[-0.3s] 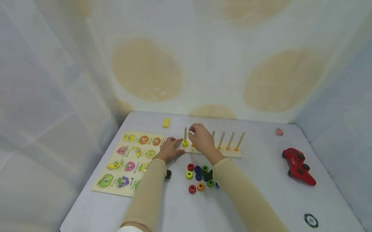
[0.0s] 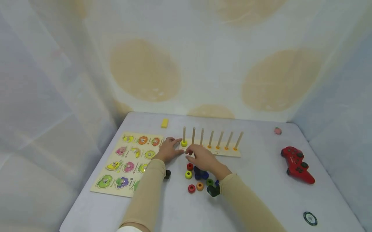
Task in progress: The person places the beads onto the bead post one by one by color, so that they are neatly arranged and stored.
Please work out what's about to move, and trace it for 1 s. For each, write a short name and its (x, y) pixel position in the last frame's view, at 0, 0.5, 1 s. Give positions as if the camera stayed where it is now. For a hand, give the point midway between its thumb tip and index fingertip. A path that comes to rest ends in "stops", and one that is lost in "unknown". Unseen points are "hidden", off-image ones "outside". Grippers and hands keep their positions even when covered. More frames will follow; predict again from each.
yellow bead: (188, 175) (189, 175) (190, 127)
right hand: (187, 156) (189, 176) (190, 129)

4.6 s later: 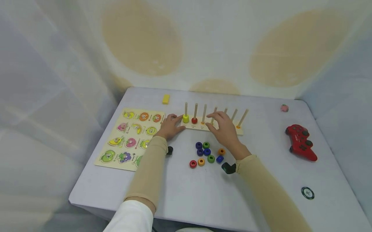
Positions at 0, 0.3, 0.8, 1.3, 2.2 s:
red bead: (193, 164) (193, 164) (193, 163) (200, 119) (194, 118)
right hand: (207, 122) (197, 157) (194, 164) (201, 121) (198, 106)

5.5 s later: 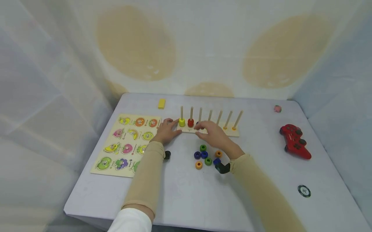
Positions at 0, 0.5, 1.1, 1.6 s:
dark purple bead: (197, 155) (197, 155) (204, 111) (203, 106)
right hand: (196, 132) (197, 155) (205, 112) (204, 107)

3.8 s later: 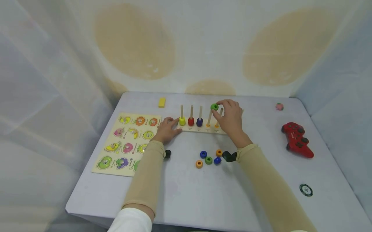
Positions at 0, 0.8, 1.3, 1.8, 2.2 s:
green bead: (214, 107) (208, 124) stops
green bead: (209, 160) (209, 160) (208, 160) (212, 146) (213, 109)
right hand: (215, 109) (214, 109) (209, 155) (212, 147) (215, 111)

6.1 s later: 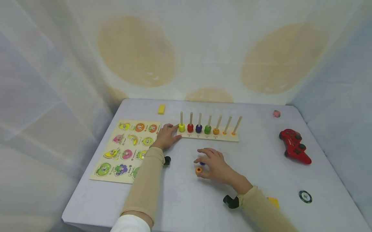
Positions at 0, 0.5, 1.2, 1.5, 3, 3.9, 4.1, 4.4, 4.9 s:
orange bead: (199, 171) (200, 165) (222, 114) (217, 128) stops
blue bead: hidden hidden (217, 168) (217, 168) (218, 165) (233, 115) (232, 115) (231, 116) (225, 132)
right hand: (197, 168) (202, 164) (224, 116) (223, 115) (219, 166) (232, 116) stops

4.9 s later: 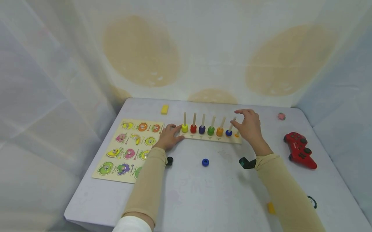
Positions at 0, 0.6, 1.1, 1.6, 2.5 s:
blue bead: (205, 162) (205, 162) (205, 162) (220, 148) (236, 115)
right hand: (234, 117) (220, 145) (206, 165) (221, 148) (238, 117)

